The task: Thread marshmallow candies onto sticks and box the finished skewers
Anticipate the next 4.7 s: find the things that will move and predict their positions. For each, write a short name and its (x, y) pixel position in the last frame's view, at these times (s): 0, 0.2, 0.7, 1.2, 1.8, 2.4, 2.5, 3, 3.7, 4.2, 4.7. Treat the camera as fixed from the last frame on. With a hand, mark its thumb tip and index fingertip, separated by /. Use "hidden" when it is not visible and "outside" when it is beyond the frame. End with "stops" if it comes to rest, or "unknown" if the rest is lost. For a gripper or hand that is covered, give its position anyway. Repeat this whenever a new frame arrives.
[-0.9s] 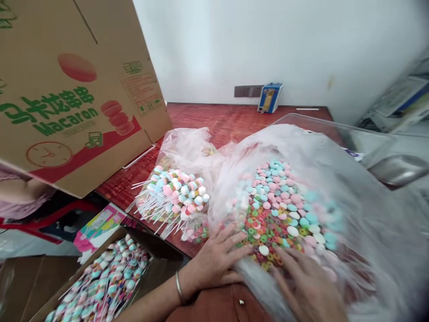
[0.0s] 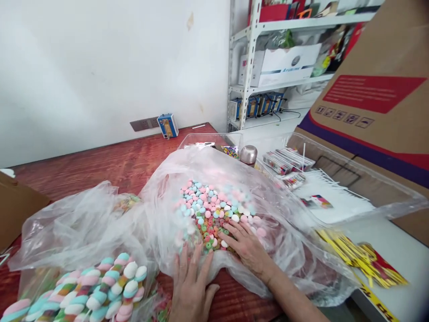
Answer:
large plastic bag of loose marshmallows: (218, 215) (218, 213) (220, 212) (218, 211) (212, 222) (210, 223) (215, 220) (233, 208) (217, 213) (215, 213) (228, 216)
stack of printed clear wrappers: (315, 202) (315, 202) (315, 202) (315, 202) (315, 202) (315, 202) (315, 202) (315, 202) (315, 202) (303, 204) (333, 178)
left hand: (210, 278)/(213, 250) (197, 252)/(182, 230) (172, 223)/(171, 218) unknown
right hand: (228, 247)/(218, 233) (228, 248)/(218, 232) (227, 248)/(219, 236) (228, 249)/(222, 231) (252, 239)/(239, 221) (270, 230)/(261, 230) (250, 240)/(241, 240) (257, 252)/(252, 242) (315, 196)/(315, 201) (307, 198)/(307, 195) (346, 182)/(346, 186)

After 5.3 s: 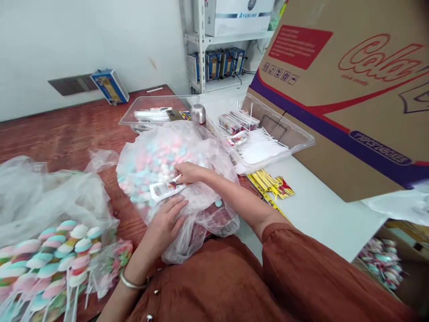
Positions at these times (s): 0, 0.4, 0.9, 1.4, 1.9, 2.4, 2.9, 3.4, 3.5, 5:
printed clear candy wrapper: hidden hidden (146, 198) (108, 262) (38, 316) (40, 305) (64, 279) (101, 233) (100, 240) (67, 250)
left hand: (183, 214)/(188, 202) (170, 215)/(175, 207) (141, 204)/(141, 197) (108, 253)/(115, 248) (34, 300)/(44, 293) (29, 297)/(44, 284) (54, 265)/(65, 261) (102, 225)/(106, 231) (101, 231)/(107, 234) (51, 242)/(66, 241)
right hand: (170, 176)/(173, 176) (179, 171)/(179, 175) (157, 201)/(156, 202) (125, 243)/(138, 244) (55, 286)/(99, 276) (54, 298)/(65, 297) (87, 260)/(72, 261) (116, 223)/(114, 233) (120, 225)/(115, 229) unknown

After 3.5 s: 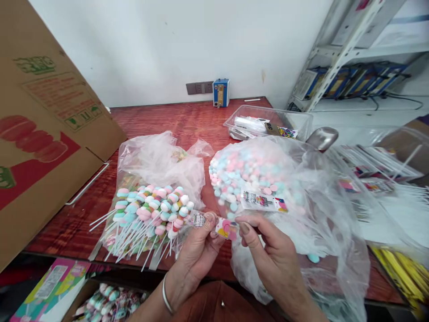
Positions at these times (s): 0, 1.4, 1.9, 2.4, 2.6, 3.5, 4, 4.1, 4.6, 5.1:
printed clear candy wrapper: (216, 224) (200, 219) (211, 221) (228, 220) (233, 218) (261, 226) (258, 220) (261, 219) (269, 223) (318, 254)
marshmallow skewer with white bottom candy: hidden hidden hidden (244, 238) (247, 236) (259, 224) (257, 218) (261, 218) (269, 223) (319, 256)
left hand: (216, 216)/(212, 219) (198, 209)/(197, 210) (214, 211)/(209, 212) (231, 202)/(231, 209) (238, 201)/(235, 208) (279, 224)/(274, 226) (278, 228)/(285, 232) (280, 232)/(286, 231) (294, 247)/(294, 242) (348, 295)/(345, 308)

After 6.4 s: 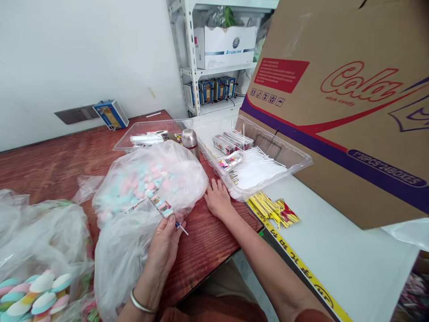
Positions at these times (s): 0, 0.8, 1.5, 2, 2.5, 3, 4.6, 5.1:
printed clear candy wrapper: (161, 205) (192, 229) (211, 229) (202, 213) (210, 213) (211, 214) outside hidden
marshmallow skewer with white bottom candy: (162, 207) (191, 230) (211, 230) (202, 215) (209, 215) (210, 216) outside hidden
gold twist tie: hidden hidden (199, 243) (196, 235) (200, 236) (199, 232) hidden hidden
left hand: (175, 216)/(176, 217) (182, 248)/(188, 253) (197, 251)/(201, 237) (195, 233)/(197, 235) (195, 235)/(201, 230) (196, 236)/(203, 231) outside outside
right hand: (206, 195)/(207, 184) (225, 241)/(227, 245) (201, 248)/(202, 257) (202, 238)/(202, 232) (202, 234)/(201, 240) (200, 234)/(201, 238) unknown

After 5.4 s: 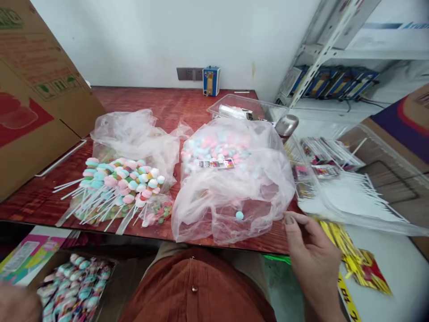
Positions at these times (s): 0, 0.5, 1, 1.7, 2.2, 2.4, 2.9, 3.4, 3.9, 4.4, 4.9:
stack of printed clear wrappers: (216, 164) (214, 166) (215, 173) (222, 175) stops
printed clear candy wrapper: hidden hidden hidden hidden hidden (218, 178) (226, 188) (216, 192) (208, 195) (215, 196) (121, 200)
right hand: (285, 220)/(281, 215) (230, 160)/(229, 156) (228, 171)/(228, 173) (239, 172)/(238, 173) (243, 175)/(237, 177) (243, 179)/(235, 180) (238, 193)/(238, 202) (243, 202)/(235, 198) (228, 214)/(223, 203) (229, 209)/(223, 202) (177, 196)/(172, 193)

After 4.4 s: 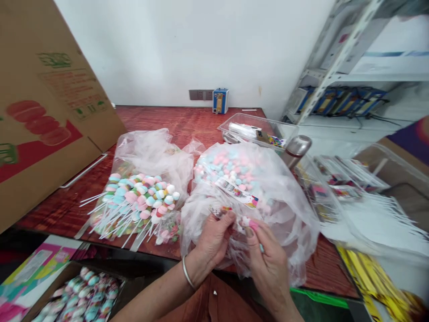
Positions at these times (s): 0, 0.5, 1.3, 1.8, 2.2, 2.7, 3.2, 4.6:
printed clear candy wrapper: (233, 217) (146, 218) (39, 243) (107, 209) (177, 202) (200, 205) (209, 205) (225, 202)
marshmallow skewer with pink bottom candy: hidden hidden hidden (168, 194) (199, 210) (241, 233) (248, 231) (241, 227)
left hand: (236, 212)/(231, 211) (145, 213)/(144, 219) (27, 237)/(31, 249) (96, 205)/(102, 212) (172, 197)/(174, 202) (197, 194)/(197, 200) (207, 197)/(206, 202) (230, 192)/(229, 193)
right hand: (249, 233)/(242, 224) (197, 216)/(192, 212) (115, 207)/(121, 216) (173, 221)/(169, 223) unknown

